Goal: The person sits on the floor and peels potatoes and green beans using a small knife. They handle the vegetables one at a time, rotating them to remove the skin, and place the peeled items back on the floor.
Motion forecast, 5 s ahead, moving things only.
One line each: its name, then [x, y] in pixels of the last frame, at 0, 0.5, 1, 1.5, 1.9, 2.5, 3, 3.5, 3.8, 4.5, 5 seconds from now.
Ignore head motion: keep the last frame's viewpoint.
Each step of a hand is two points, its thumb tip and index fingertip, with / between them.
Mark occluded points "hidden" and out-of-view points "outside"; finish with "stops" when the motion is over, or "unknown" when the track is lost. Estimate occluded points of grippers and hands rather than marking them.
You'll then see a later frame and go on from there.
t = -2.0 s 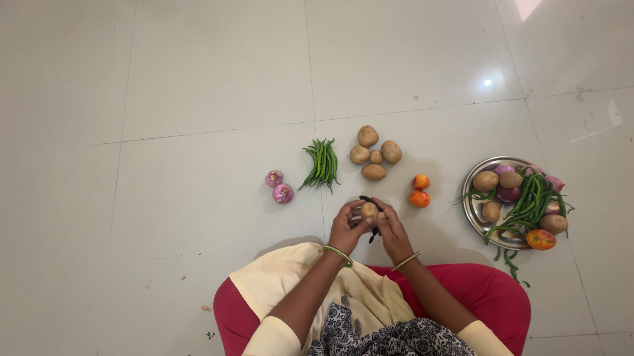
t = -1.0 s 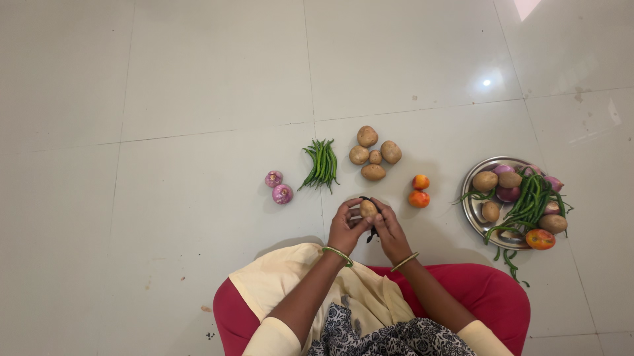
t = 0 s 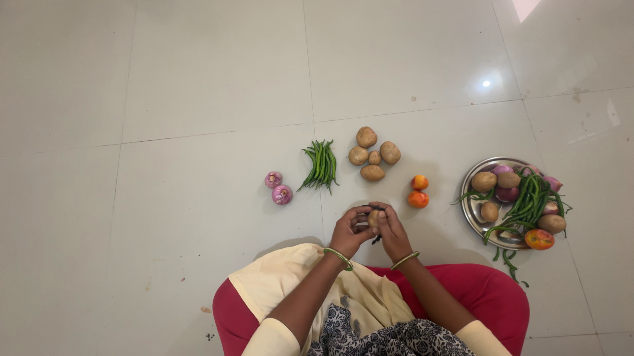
small brown potato: [374, 219] [355, 200] [373, 213] [367, 214] [376, 220] [364, 220] [378, 223] [368, 213] [369, 218] [379, 223] [366, 214]
small black cloth: [376, 209] [380, 214] [389, 216] [374, 214] [384, 227] [370, 217] [384, 228] [377, 214] [375, 214] [385, 232] [373, 213]
left hand: [376, 230]/[372, 209] [357, 208]/[348, 191] [377, 224]/[369, 204] [371, 222]/[365, 203] [377, 232]/[373, 208] [367, 228]/[364, 212] [378, 234]/[374, 215] [370, 220]/[364, 209] [373, 225]/[369, 210] [380, 234]/[376, 214] [367, 217]/[366, 206]
right hand: [381, 212]/[371, 206] [381, 216]/[377, 207] [385, 218]/[384, 205] [378, 221]/[373, 211] [388, 211]/[375, 205] [371, 222]/[368, 208] [387, 207]/[371, 209] [379, 215]/[375, 205] [376, 217]/[372, 205] [390, 207]/[373, 208] [375, 218]/[368, 202]

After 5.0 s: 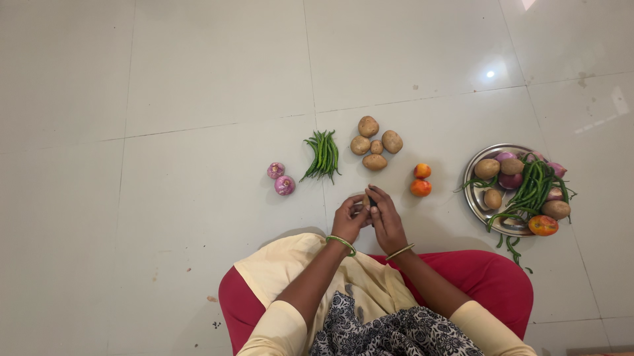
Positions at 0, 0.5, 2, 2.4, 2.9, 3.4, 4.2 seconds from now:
small brown potato: [367, 204] [379, 214] [388, 214] [370, 201] [383, 215] [388, 226] [372, 208]
small black cloth: [372, 203] [377, 202] [379, 201] [375, 218] [380, 199] [412, 197] [372, 195]
left hand: [368, 207]/[366, 197] [378, 226]/[380, 204] [387, 226]/[385, 206] [366, 206]/[362, 194] [379, 217]/[378, 207] [384, 224]/[383, 217] [372, 212]/[369, 204]
right hand: [375, 207]/[368, 192] [386, 199]/[374, 199] [396, 194]/[378, 197] [380, 201]/[375, 192] [393, 195]/[380, 194] [430, 186]/[410, 180] [380, 199]/[375, 195]

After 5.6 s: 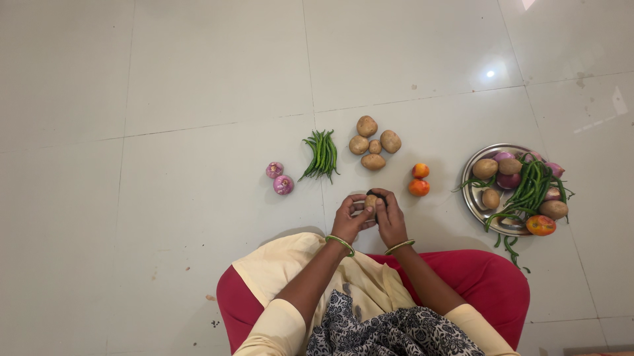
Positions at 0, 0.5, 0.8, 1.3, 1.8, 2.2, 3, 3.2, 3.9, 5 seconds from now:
small brown potato: [371, 205] [384, 213] [375, 204] [387, 220] [364, 196] [368, 194] [375, 140] [371, 143] [375, 138] [375, 138]
small black cloth: [375, 197] [376, 198] [382, 214] [384, 200] [376, 211] [376, 214] hidden hidden hidden hidden
left hand: [370, 209]/[366, 198] [379, 218]/[380, 204] [368, 203]/[371, 195] [386, 223]/[388, 210] [365, 202]/[358, 187] [365, 202]/[359, 188] [368, 205]/[368, 200] stops
right hand: [380, 199]/[376, 192] [391, 194]/[377, 192] [388, 196]/[376, 193] [398, 193]/[385, 190] [379, 195]/[376, 197] [367, 206]/[372, 194] [373, 150]/[385, 135] [372, 152]/[380, 139] [386, 190]/[387, 168] [505, 195]/[526, 198]

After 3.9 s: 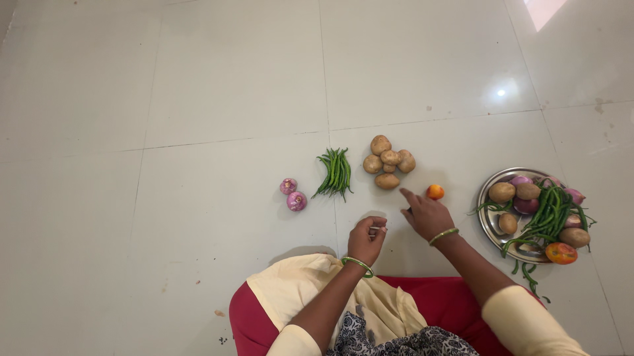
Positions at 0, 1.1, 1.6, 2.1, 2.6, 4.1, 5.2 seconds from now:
few green chilies: hidden hidden hidden [558, 201] [527, 179] [392, 219] [400, 223]
left hand: [384, 228]/[384, 222] [386, 231]/[386, 225] [386, 232]/[387, 225] [386, 232]/[386, 225] [387, 231]/[388, 224] [383, 232]/[381, 229] [392, 241]/[391, 238]
right hand: [402, 211]/[404, 189] [526, 219]/[549, 223] [527, 214]/[549, 232] [542, 210]/[550, 218] [508, 190]/[514, 191] [397, 221]/[398, 235] [410, 212]/[410, 228]

